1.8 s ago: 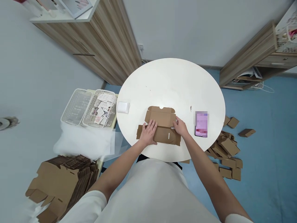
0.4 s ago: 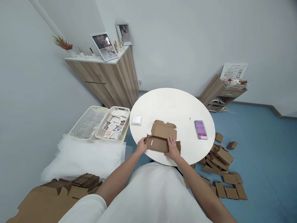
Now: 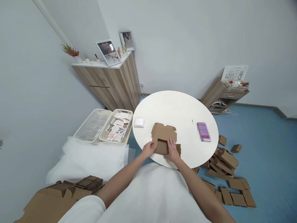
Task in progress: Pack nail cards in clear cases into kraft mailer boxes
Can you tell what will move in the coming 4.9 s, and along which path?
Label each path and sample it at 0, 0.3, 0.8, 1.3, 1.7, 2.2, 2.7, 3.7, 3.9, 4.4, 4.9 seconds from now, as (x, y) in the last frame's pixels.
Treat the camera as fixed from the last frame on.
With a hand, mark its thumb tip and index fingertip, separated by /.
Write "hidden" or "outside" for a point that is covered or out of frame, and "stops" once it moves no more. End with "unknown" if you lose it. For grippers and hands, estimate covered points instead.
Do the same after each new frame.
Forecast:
kraft mailer box: (164, 140) (164, 140) (165, 139) (164, 140) (166, 137) (168, 139) (172, 142) (172, 139) (174, 135) (175, 133) (177, 132)
left hand: (155, 148)/(154, 143) (152, 147)/(153, 144) (155, 145)/(154, 142) (154, 144)/(154, 142) (164, 150)/(158, 134) (163, 154)/(161, 137) (168, 159)/(165, 140) (171, 152)/(163, 142) (171, 149)/(166, 140) (171, 148)/(168, 138) (158, 143)/(156, 140)
right hand: (165, 156)/(168, 140) (165, 156)/(168, 140) (167, 156)/(170, 137) (168, 156)/(169, 137) (171, 150)/(171, 134) (181, 144)/(184, 141) (180, 150)/(181, 149) (181, 150)/(182, 142) (184, 144)/(183, 140) (188, 143)/(186, 140) (186, 142)/(185, 138)

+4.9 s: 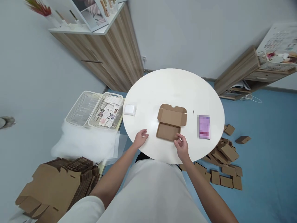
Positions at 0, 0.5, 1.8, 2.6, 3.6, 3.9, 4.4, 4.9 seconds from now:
kraft mailer box: (170, 124) (171, 122) (171, 122) (171, 122) (168, 125) (166, 126) (164, 136) (164, 139)
white foam-wrapped case: (130, 110) (130, 110) (166, 127) (168, 131) (166, 133) (166, 133) (166, 133) hidden
left hand: (147, 134)/(146, 129) (126, 114)/(122, 110) (161, 130)/(161, 125) (165, 138)/(164, 127) (158, 129)/(152, 123) (153, 117)/(158, 119) (146, 122)/(156, 124) (154, 143)/(155, 133)
right hand: (176, 140)/(177, 134) (136, 121)/(140, 115) (171, 133)/(172, 128) (172, 138)/(172, 131) (176, 126)/(177, 121) (179, 124)/(177, 120) (186, 135)/(179, 130) (175, 146)/(178, 142)

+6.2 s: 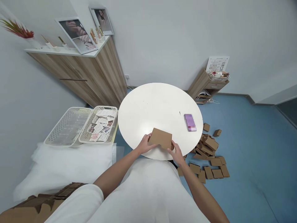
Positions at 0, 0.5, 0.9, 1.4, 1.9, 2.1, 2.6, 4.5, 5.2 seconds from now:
left hand: (155, 146)/(153, 134) (152, 136)/(151, 129) (152, 135)/(152, 129) (152, 137)/(153, 131) (150, 134)/(149, 131) (150, 137)/(152, 135) (154, 148)/(154, 144) unknown
right hand: (169, 149)/(172, 140) (172, 136)/(171, 133) (171, 138)/(170, 134) (171, 139)/(171, 134) (171, 139)/(171, 137) (170, 141)/(171, 137) (172, 148)/(174, 143) (224, 156)/(228, 151) (189, 131)/(190, 126)

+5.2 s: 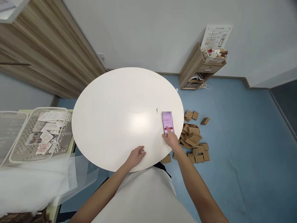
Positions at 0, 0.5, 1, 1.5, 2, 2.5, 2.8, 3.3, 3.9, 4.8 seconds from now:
nail card with dark blue nails: hidden hidden hidden hidden hidden (36, 139) (44, 139) (32, 146) (42, 188) (110, 164)
left hand: (145, 152)/(145, 148) (133, 153)/(134, 148) (108, 170)/(107, 163) (36, 203)/(41, 192) (3, 194)/(14, 182) (36, 146)/(37, 143) (44, 145)/(45, 141) (26, 152)/(30, 148) (38, 199)/(47, 194) (103, 171)/(104, 161)
right hand: (164, 135)/(167, 127) (158, 134)/(159, 128) (119, 156)/(114, 150) (59, 180)/(59, 173) (31, 165)/(37, 157) (39, 140)/(42, 133) (47, 139)/(47, 134) (34, 142)/(35, 137) (42, 188)/(51, 177) (119, 171)/(114, 169)

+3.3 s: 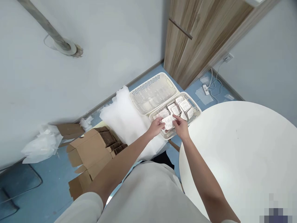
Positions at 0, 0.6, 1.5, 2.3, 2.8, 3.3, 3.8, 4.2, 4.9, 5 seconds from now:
nail card with dark blue nails: (168, 122) (177, 180) outside outside (240, 218) (224, 195) (198, 164) (190, 151) (193, 143) (194, 142)
left hand: (165, 124)/(164, 120) (173, 189)/(171, 184) outside/(222, 214) outside/(241, 213) outside/(243, 210) (218, 197)/(225, 187) (191, 166)/(198, 156) (184, 154)/(188, 143) (186, 148)/(189, 136) (186, 147)/(190, 135)
right hand: (173, 122)/(173, 116) (185, 192)/(184, 179) outside outside outside/(252, 220) (225, 211)/(237, 200) (201, 175)/(207, 164) (191, 159)/(197, 151) (196, 155)/(198, 148) (196, 154)/(199, 146)

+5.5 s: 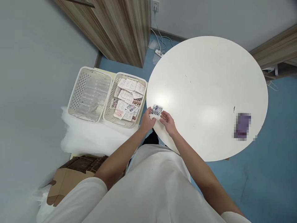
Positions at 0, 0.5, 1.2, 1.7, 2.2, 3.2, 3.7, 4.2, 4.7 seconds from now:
clear plastic case: hidden hidden hidden hidden hidden hidden (92, 114) (83, 118) (95, 144)
left hand: (154, 118)/(151, 107) (155, 119)/(153, 108) (153, 134)/(154, 128) (158, 159)/(157, 151) (127, 175)/(122, 163) (86, 126)/(83, 120) (89, 119)/(90, 116) (84, 122)/(76, 118) (91, 152)/(94, 147)
right hand: (160, 119)/(163, 111) (162, 119)/(164, 111) (173, 134)/(174, 126) (179, 151)/(177, 142) (141, 164)/(140, 155) (95, 118)/(95, 113) (93, 118)/(98, 116) (84, 115)/(87, 113) (98, 139)/(101, 136)

